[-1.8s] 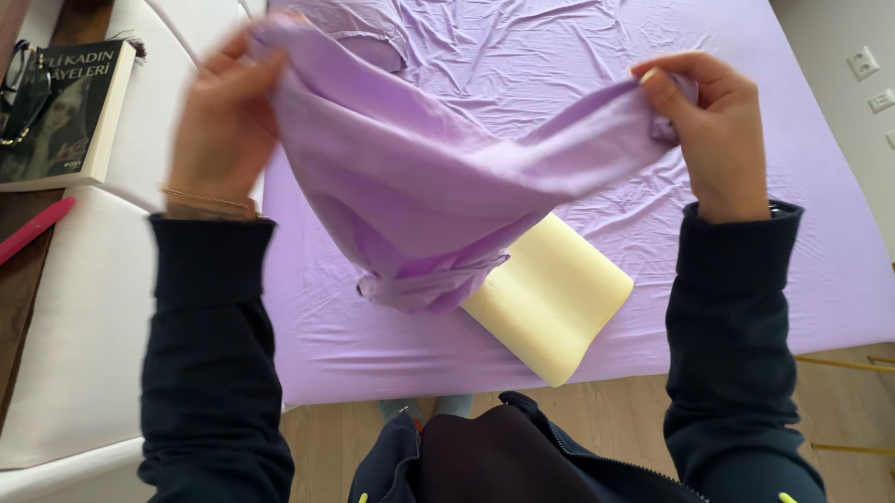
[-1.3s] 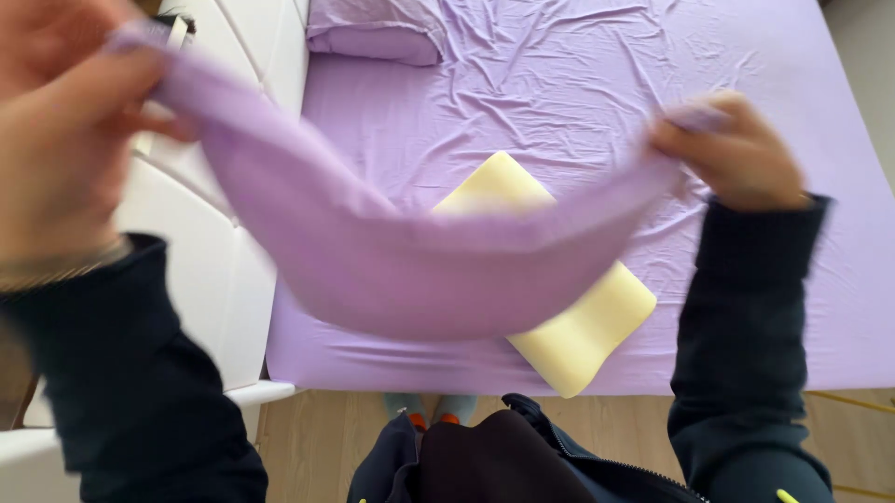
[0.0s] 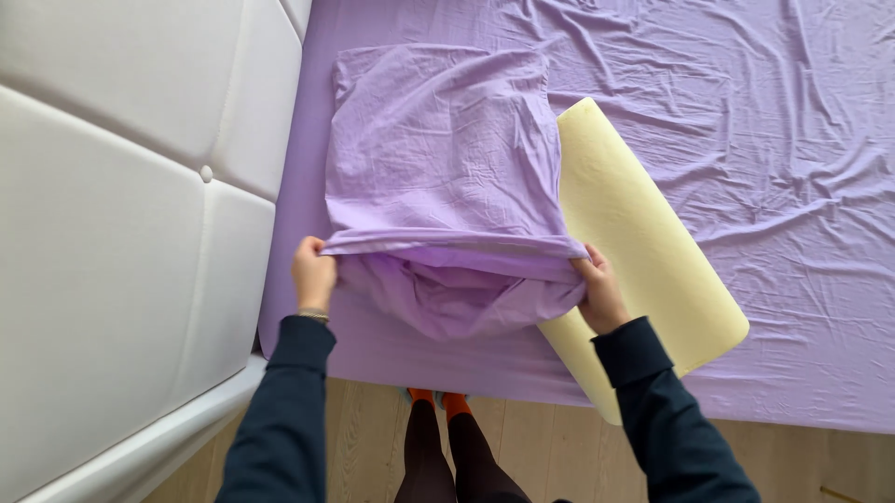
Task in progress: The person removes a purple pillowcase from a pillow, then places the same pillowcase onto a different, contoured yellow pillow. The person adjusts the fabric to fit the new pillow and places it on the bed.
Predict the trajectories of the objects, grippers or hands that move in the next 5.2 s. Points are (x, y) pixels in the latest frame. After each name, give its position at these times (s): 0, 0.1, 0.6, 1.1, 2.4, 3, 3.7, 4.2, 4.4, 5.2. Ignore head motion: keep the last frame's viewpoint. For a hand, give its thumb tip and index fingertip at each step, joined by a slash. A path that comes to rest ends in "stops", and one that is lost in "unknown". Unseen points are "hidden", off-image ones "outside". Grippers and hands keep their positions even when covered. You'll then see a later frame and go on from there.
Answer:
purple pillowcase: (447, 189) (444, 196) (445, 225) (440, 201) (451, 163) (479, 121) (601, 351) (637, 499) outside outside
left hand: (327, 247)/(324, 250) (305, 244)/(300, 245) (271, 355)/(265, 331) (237, 198)/(259, 184) (376, 253)/(354, 244) (245, 127)/(242, 128) (205, 235)/(198, 249) outside/(784, 451) unknown
right hand: (571, 257)/(563, 248) (558, 289)/(558, 266) (652, 307)/(656, 301) (677, 147)/(690, 176) (567, 204)/(554, 183) (706, 83)/(700, 70) outside outside/(833, 485) outside outside

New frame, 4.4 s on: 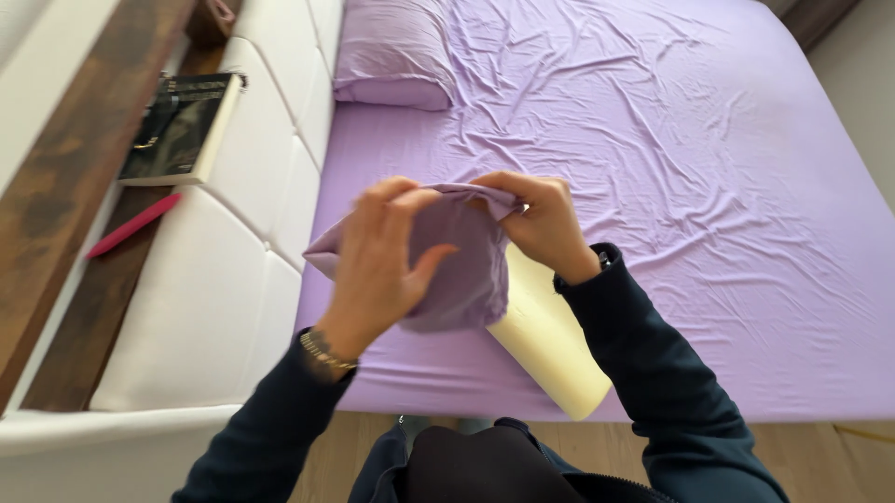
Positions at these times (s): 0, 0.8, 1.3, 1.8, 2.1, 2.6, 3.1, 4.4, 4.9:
purple pillowcase: (441, 251) (334, 410) (408, 387) (215, 496) (135, 369) (18, 262) outside hidden hidden
left hand: (446, 249)/(426, 200) outside/(205, 451) (396, 479)/(377, 421) (127, 499)/outside outside outside (10, 284)/outside (414, 204)/(397, 195) (411, 194)/(391, 183)
right hand: (476, 202)/(468, 185) (389, 294)/(358, 285) (303, 297)/(310, 266) (323, 408)/(269, 379) (167, 255)/(140, 222) outside outside (436, 147)/(435, 132) (409, 117)/(410, 83)

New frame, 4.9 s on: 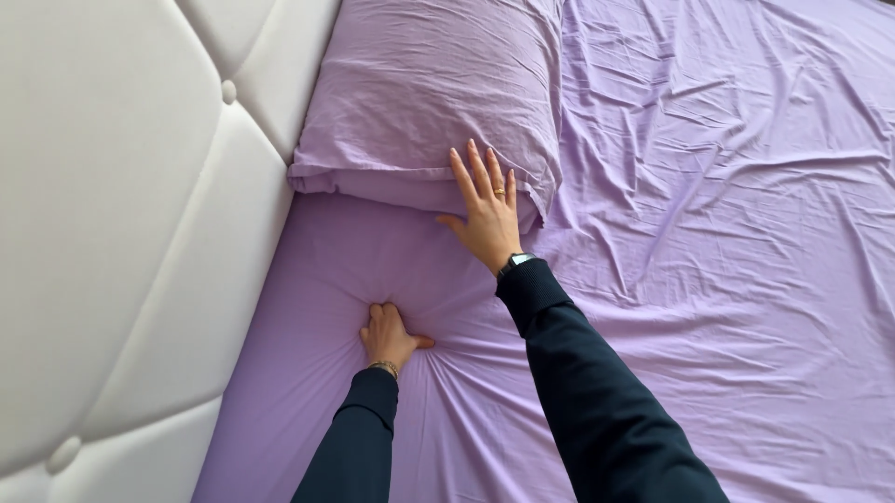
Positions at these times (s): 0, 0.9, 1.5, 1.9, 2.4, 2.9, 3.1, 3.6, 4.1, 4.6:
purple pillowcase: (431, 105) (438, 106) (456, 192) outside outside outside outside outside outside outside
left hand: (434, 343)/(399, 313) (425, 323)/(400, 313) (433, 375)/(400, 354) outside outside outside outside outside outside outside
right hand: (446, 219)/(457, 155) (466, 181)/(459, 179) (497, 367)/(488, 368) outside outside outside outside outside outside outside

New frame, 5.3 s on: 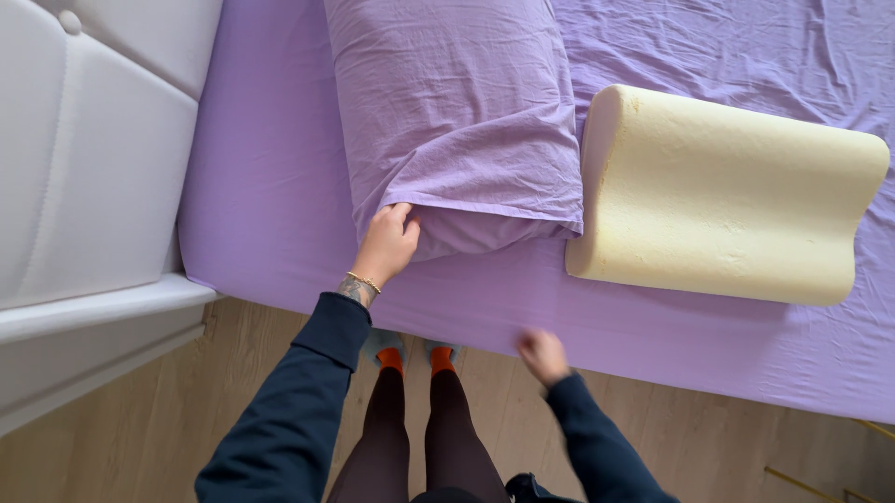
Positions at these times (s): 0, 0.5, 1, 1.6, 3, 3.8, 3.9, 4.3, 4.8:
purple pillowcase: (454, 119) (457, 122) (454, 121) (444, 133) (428, 137) (466, 100) (467, 104) (475, 108) (492, 141)
white soft pillow: hidden hidden hidden (423, 250) (368, 227) (401, 236) (406, 240) (398, 250) (433, 271)
left hand: (417, 216)/(415, 199) (440, 215)/(443, 202) (465, 219)/(464, 195) (439, 273)/(435, 297) (329, 299)/(313, 287) (428, 285)/(428, 276) (456, 296)/(468, 282) (501, 286)/(512, 268) (523, 289)/(547, 284)
right hand: (522, 345)/(523, 343) (551, 337)/(547, 337) (505, 188)/(500, 160) (431, 219)/(418, 202) (367, 252)/(353, 245) (388, 229)/(383, 212) (377, 220)/(370, 202) (350, 253)/(344, 231) (589, 301)/(608, 274)

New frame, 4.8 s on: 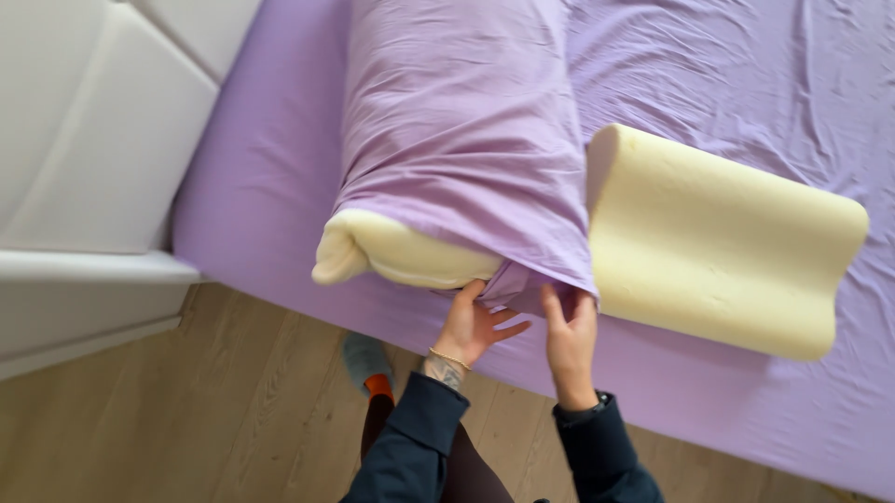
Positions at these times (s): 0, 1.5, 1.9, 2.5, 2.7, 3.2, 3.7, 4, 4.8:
purple pillowcase: (464, 133) (445, 139) (435, 139) (416, 123) (426, 120) (440, 129) (454, 137) (457, 130) (465, 65)
white soft pillow: (399, 254) (470, 266) (431, 296) (374, 298) (407, 286) (455, 282) (472, 286) (470, 275) (534, 240)
left hand: (483, 279)/(508, 279) (455, 268)/(444, 266) (387, 314)/(390, 314) (479, 289)/(473, 273) (480, 297)/(481, 297) (513, 314)/(507, 297) (401, 275)/(386, 247) (402, 244)/(397, 238) (381, 105)/(376, 98)
right hand: (543, 288)/(564, 268) (524, 276)/(534, 254) (526, 217)/(538, 199) (504, 239)/(500, 198) (537, 186)/(533, 169) (545, 185)/(560, 190) (452, 307)/(451, 318) (421, 274)/(405, 285) (564, 322)/(563, 297)

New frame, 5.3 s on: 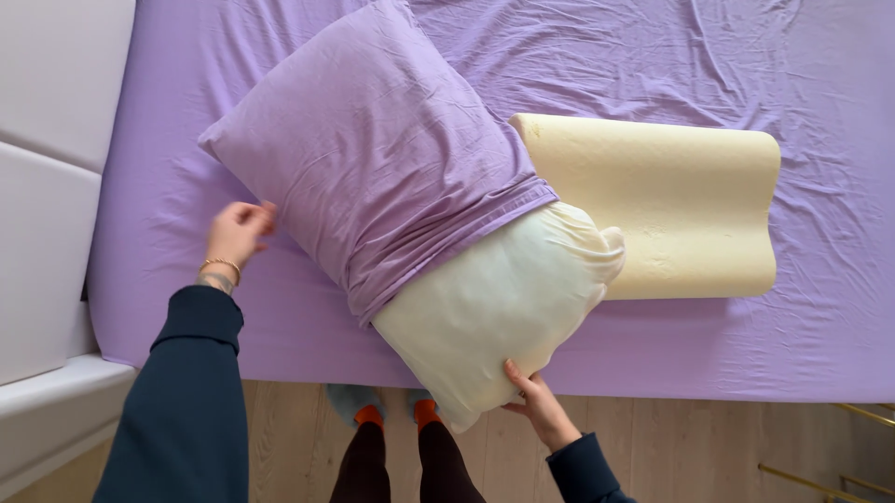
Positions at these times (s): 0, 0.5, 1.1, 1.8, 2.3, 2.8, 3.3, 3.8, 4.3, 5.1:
purple pillowcase: (380, 161) (413, 166) (324, 231) (299, 208) (381, 200) (390, 202) (410, 211) (415, 225) (432, 204) (406, 199)
white soft pillow: (496, 307) (540, 305) (493, 113) (489, 88) (432, 20) (422, 24) (422, 24) (430, 7) outside outside
left hand: (270, 208)/(272, 218) (231, 136)/(246, 147) (250, 387)/(252, 366) (248, 361)/(266, 376) (492, 304)/(491, 331) (260, 299)/(233, 280) (303, 338)/(308, 320) (339, 339)/(340, 338) (361, 356)/(359, 354) (312, 319)/(292, 335)
right hand: (510, 362)/(513, 355) (560, 343)/(557, 347) (550, 100)/(576, 119) (519, 141)/(491, 142) (481, 137)/(499, 119) (471, 331)/(474, 329) (467, 265)/(471, 265) (320, 39)/outside outside (419, 23)/(422, 5)

